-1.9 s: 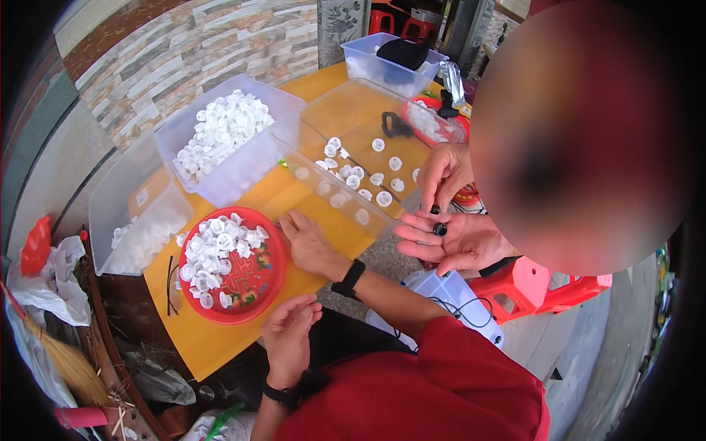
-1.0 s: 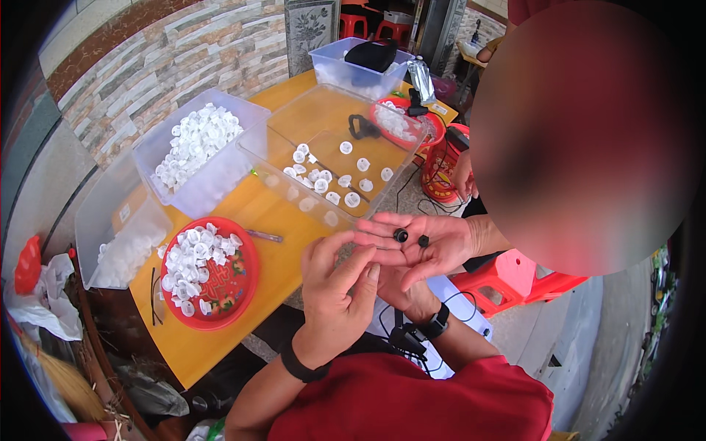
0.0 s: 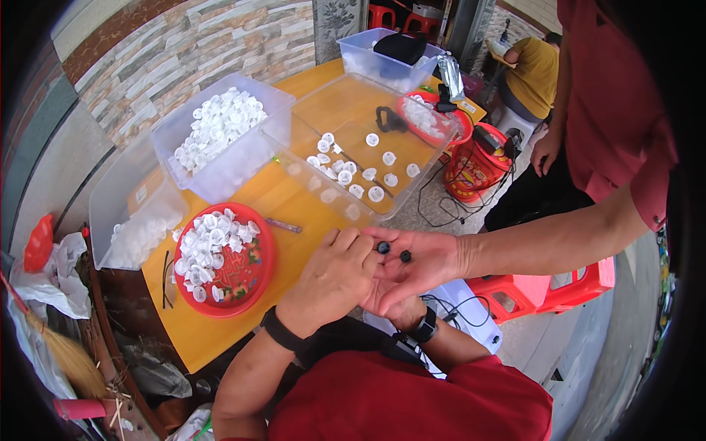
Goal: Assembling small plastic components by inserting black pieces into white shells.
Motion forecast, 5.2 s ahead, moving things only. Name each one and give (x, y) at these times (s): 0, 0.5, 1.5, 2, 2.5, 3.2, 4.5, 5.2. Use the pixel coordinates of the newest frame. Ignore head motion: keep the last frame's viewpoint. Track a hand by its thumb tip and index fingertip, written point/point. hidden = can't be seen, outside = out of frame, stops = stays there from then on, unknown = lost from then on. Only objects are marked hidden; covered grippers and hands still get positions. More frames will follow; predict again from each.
larger black plastic cap: (383, 247) (383, 247) (383, 247) (332, 267) (284, 285) (270, 298) hidden (230, 315)
left hand: (362, 275)/(366, 261) (323, 299)/(321, 296) (304, 293)/(301, 282) (319, 256)/(313, 241) (299, 294)/(294, 282) (283, 303)/(283, 288) outside (250, 320)/(251, 300)
right hand: (388, 253)/(353, 243) (334, 297)/(307, 291) (336, 277)/(331, 272) (332, 246)/(326, 243) (324, 250)/(319, 248) (298, 249)/(295, 237) (320, 258)/(310, 249) (302, 242)/(290, 237)

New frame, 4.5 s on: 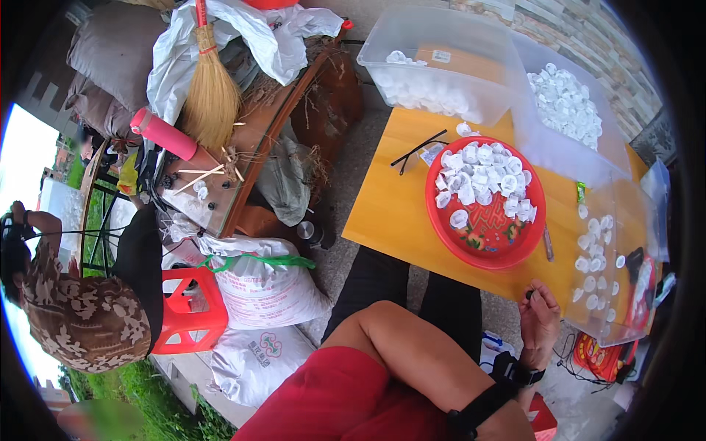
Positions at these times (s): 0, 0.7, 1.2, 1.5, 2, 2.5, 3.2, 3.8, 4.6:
larger black plastic cap: hidden (467, 272) (459, 272) (454, 255) (433, 211) (458, 264) (488, 295) (484, 296) (482, 297)
right hand: (537, 296)/(537, 280) (536, 266)/(536, 253) (530, 275)/(533, 261) (542, 264)/(545, 246) (531, 259)/(532, 253) (542, 273)/(541, 263) (510, 304)/(508, 298) (492, 305)/(494, 296) (489, 303)/(493, 297)

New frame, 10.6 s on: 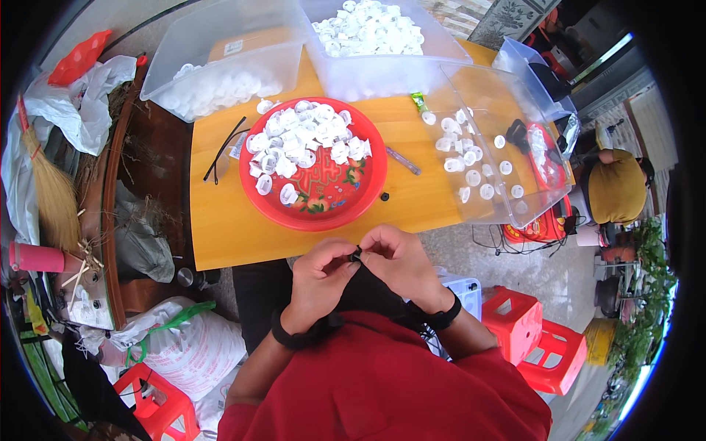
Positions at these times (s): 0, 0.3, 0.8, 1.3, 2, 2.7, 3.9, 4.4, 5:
larger black plastic cap: (354, 256) (360, 255) (374, 244) (386, 229) (404, 209) stops
smaller black plastic insert: (384, 196) (384, 196) (384, 196) (384, 196) (389, 195) (388, 198) (345, 222) (342, 222) (351, 232)
left hand: (355, 265)/(355, 250) (356, 265)/(357, 250) (364, 256)/(366, 242) (382, 236)/(390, 220) (378, 244)/(377, 225) (368, 242)/(368, 227) (348, 246)/(351, 220) (351, 258)/(352, 232) (351, 255)/(358, 240)
right hand: (364, 255)/(364, 249) (366, 254)/(367, 248) (376, 246)/(374, 243) (411, 212)/(402, 211) (389, 201)/(389, 191) (394, 203)/(392, 195) (403, 213)/(407, 196) (382, 228)/(382, 216) (366, 239)/(361, 224)

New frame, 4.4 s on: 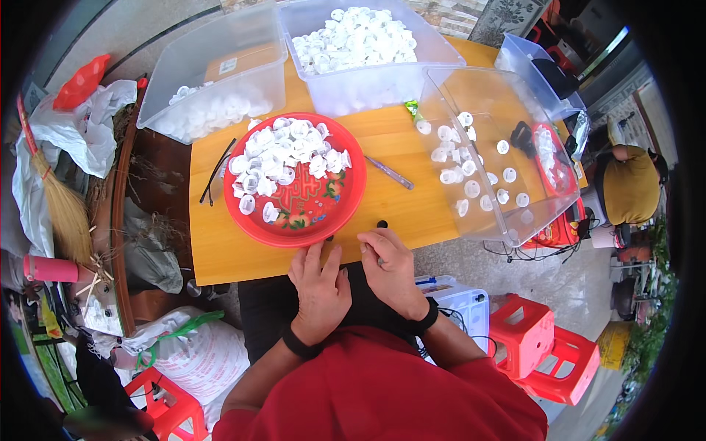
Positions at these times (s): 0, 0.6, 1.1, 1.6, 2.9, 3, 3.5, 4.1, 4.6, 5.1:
larger black plastic cap: (382, 225) (382, 225) (382, 225) (382, 225) (382, 225) (382, 225) (382, 225) (382, 225) (377, 224) (344, 259)
smaller black plastic insert: (329, 239) (335, 250) (342, 261) (328, 267) (341, 274) (341, 274) (337, 271) (330, 264) (328, 258) (330, 257)
left hand: (339, 275)/(337, 250) (339, 271)/(345, 257) (330, 266)/(335, 252) (317, 272)/(322, 257) (342, 284)/(334, 271) (341, 285)/(335, 272) (334, 280)/(330, 264) (322, 269)/(326, 253) (320, 262)/(326, 250) (322, 262)/(330, 251)
right hand: (368, 246)/(367, 233) (353, 256)/(346, 241) (350, 267)/(346, 253) (345, 277)/(338, 270) (353, 278)/(347, 271) (353, 278)/(347, 271) (348, 275)/(344, 272) (355, 266)/(351, 260) (384, 228)/(385, 212) (350, 263)/(351, 253)

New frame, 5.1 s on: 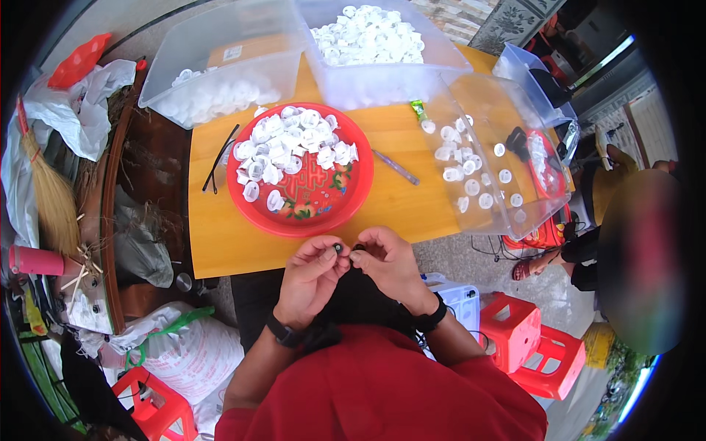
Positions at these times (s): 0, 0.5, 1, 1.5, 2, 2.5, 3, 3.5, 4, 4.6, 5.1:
smaller black plastic insert: (338, 248) (342, 249) (348, 247) (349, 247) (345, 246) (346, 247) (346, 248) (353, 244) (353, 247) (355, 251) (363, 251)
left hand: (329, 252)/(337, 242) (332, 252)/(340, 242) (338, 251)/(347, 242) (340, 250)/(348, 244) (337, 249)/(346, 242) (339, 254)/(342, 242) (337, 256)/(341, 240) (347, 254)/(348, 238) (347, 255)/(347, 239) (354, 261)/(352, 243) (361, 260)/(360, 247)
right hand: (355, 254)/(356, 245) (361, 259)/(354, 239) (365, 249)/(359, 241) (363, 252)/(357, 240) (368, 249)/(360, 245) (382, 241)/(364, 241) (378, 243)/(361, 241) (383, 242)/(367, 236) stops

